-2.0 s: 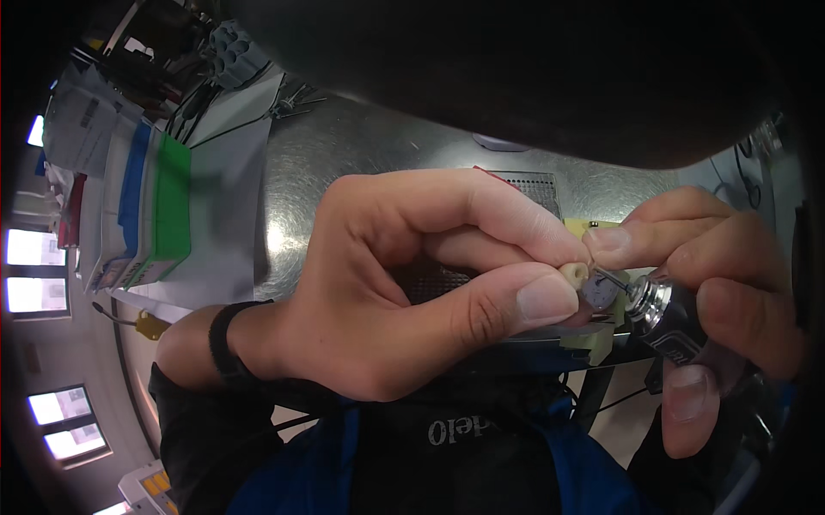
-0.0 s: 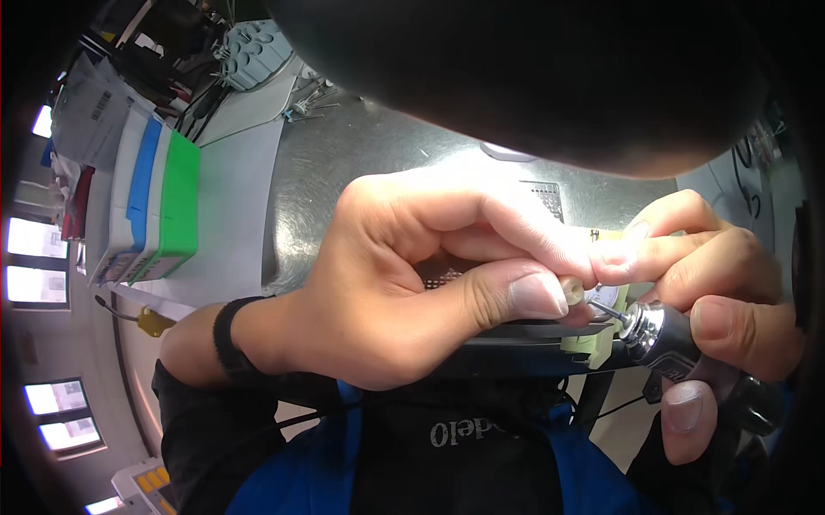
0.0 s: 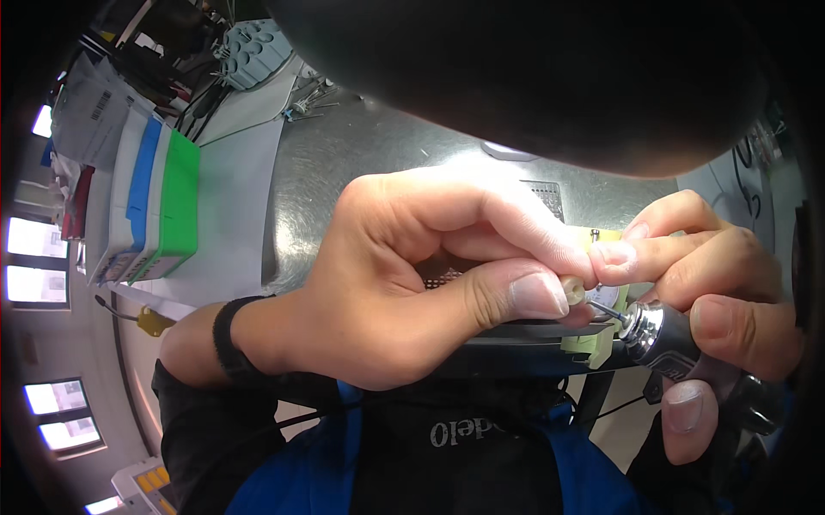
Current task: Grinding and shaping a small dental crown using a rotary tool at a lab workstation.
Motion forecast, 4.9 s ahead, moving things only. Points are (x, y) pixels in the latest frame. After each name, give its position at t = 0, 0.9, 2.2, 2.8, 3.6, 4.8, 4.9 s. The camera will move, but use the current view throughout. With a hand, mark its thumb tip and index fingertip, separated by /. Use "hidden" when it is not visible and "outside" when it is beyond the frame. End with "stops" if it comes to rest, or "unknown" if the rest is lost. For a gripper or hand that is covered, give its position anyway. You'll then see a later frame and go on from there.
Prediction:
black rotary handpiece: (681, 350) (663, 347) (671, 354) (659, 352) (655, 351) (667, 343) (664, 340)
thin metal grinding bur: (607, 310) (592, 308) (617, 294) (602, 294) (596, 299) (603, 292) (599, 291)
left hand: (562, 302)/(560, 259) (576, 298)/(553, 261) (584, 292)/(561, 233) (583, 290)/(558, 244) (589, 291)/(551, 240) (580, 289)/(553, 233) (579, 294)/(550, 228)
right hand: (656, 420)/(709, 328) (633, 435)/(675, 324) (640, 409)/(715, 327) (642, 416)/(712, 335) (634, 420)/(692, 345) (648, 420)/(705, 323) (646, 415)/(707, 318)

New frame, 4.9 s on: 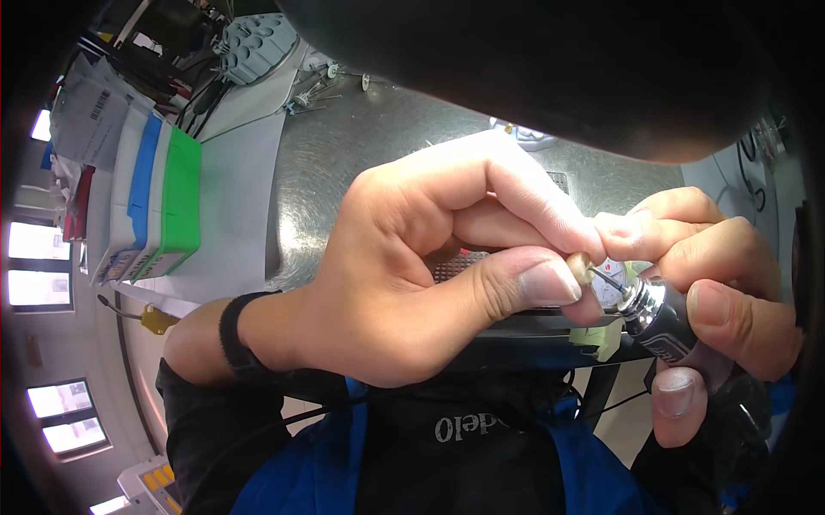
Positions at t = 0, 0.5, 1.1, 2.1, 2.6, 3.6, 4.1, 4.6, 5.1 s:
small ivory dental crown: (580, 268) (577, 272) (582, 268) hidden hidden hidden hidden (431, 133) (431, 133)
black rotary handpiece: (673, 330) (663, 335) (698, 318) (750, 194) (645, 160) (607, 141) (551, 104) (570, 97) (563, 96)
thin metal grinding bur: (607, 279) (600, 289) (643, 262) hidden hidden hidden hidden (351, 62) hidden
left hand: (588, 282)/(557, 216) (582, 289)/(550, 226) (585, 276)/(564, 225) (484, 160)/(484, 141) (505, 179)/(508, 127) (526, 171)/(515, 141) (495, 124)/(483, 103) (336, 73)/(320, 70) (298, 89)/(293, 87)
right hand: (655, 407)/(716, 305) (640, 418)/(695, 312) (655, 427)/(732, 295) (715, 132)/(666, 112) (612, 171)/(568, 146) (681, 126)/(637, 170) (696, 101)/(639, 136) (703, 112)/(649, 144) (690, 107)/(642, 143)

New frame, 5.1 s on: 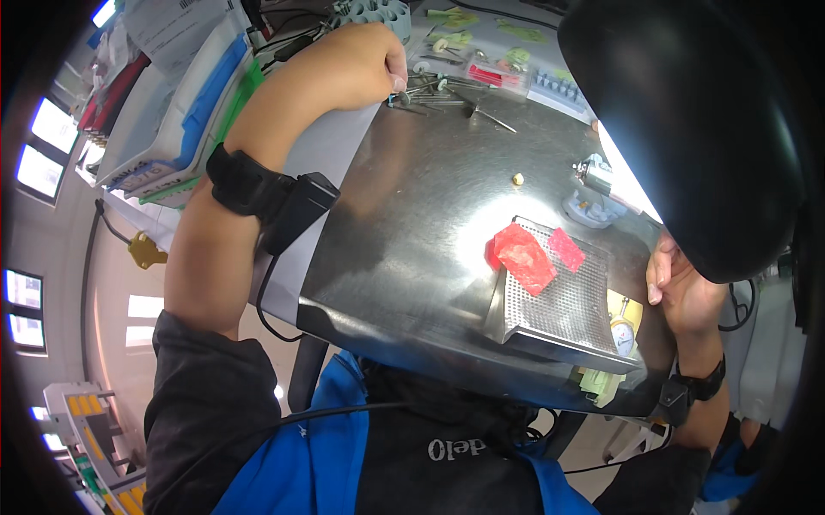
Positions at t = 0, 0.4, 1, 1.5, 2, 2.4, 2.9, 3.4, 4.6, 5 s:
black rotary handpiece: (623, 188) (615, 187) (593, 184) (570, 184) (571, 181) hidden hidden hidden hidden hidden
green-tipped stone bur: hidden hidden hidden (420, 46) (554, 163) (561, 171) (561, 169) hidden hidden hidden
left hand: (398, 83)/(391, 77) (394, 91)/(382, 87) (389, 84)/(370, 83) (405, 56)/(391, 57) (539, 151)/(538, 151) (541, 162)/(545, 161) (539, 165)/(550, 163) (545, 184)/(549, 177) (540, 212)/(555, 176) (543, 219)/(558, 178)
right hand: (714, 229)/(668, 244) (720, 230)/(664, 246) (719, 231)/(664, 258) (722, 235)/(668, 243) (718, 241)/(668, 262) (719, 241)/(671, 257) (725, 245)/(672, 260) (714, 242)/(675, 260) (705, 245)/(659, 251) (688, 237)/(641, 257)

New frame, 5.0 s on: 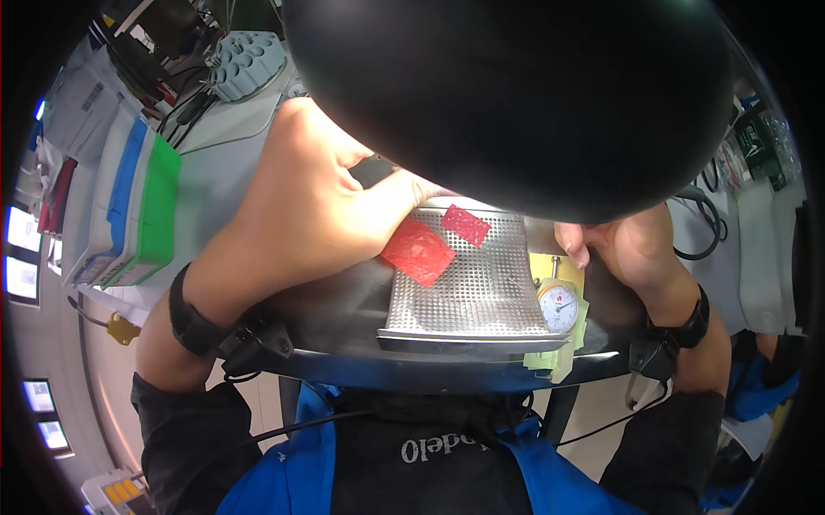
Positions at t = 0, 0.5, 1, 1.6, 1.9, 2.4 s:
black rotary handpiece: hidden (599, 248) (665, 243) (651, 341) (640, 341) (640, 324)
green-tipped stone bur: hidden (424, 208) (484, 230) (584, 271) (572, 271) (571, 252)
left hand: (421, 204)/(423, 156) (483, 267)/(482, 214) (394, 171)/(396, 152) (521, 280)/(544, 228) (520, 271)/(534, 246) (519, 249)/(531, 235)
right hand: (609, 168)/(561, 208) (568, 281)/(512, 241) (581, 245)/(576, 195) (601, 415)/(673, 314) (592, 421)/(669, 324) (608, 393)/(672, 291)

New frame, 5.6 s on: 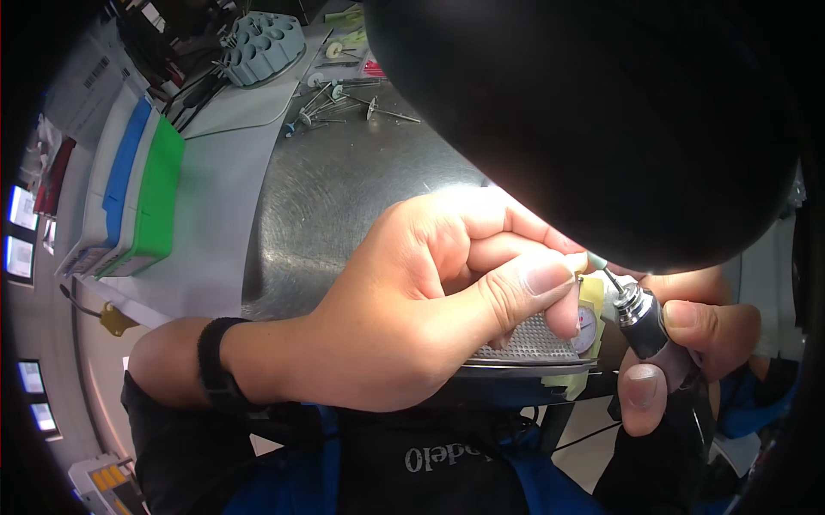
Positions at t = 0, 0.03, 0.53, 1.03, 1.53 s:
small ivory dental crown: (576, 261) (576, 261) (580, 273) (578, 287) (573, 286)
black rotary handpiece: (655, 342) (655, 343) (650, 357) (648, 368) (651, 367)
green-tipped stone bur: (605, 269) (604, 270) (606, 285) (604, 304) (599, 303)
left hand: (568, 269)/(579, 277) (568, 268)/(579, 276) (571, 277)/(574, 279) (573, 292)/(563, 274) (556, 287)/(554, 268)
right hand: (625, 385)/(695, 315) (622, 387)/(694, 318) (610, 395)/(677, 341) (610, 419)/(664, 361) (608, 409)/(681, 342)

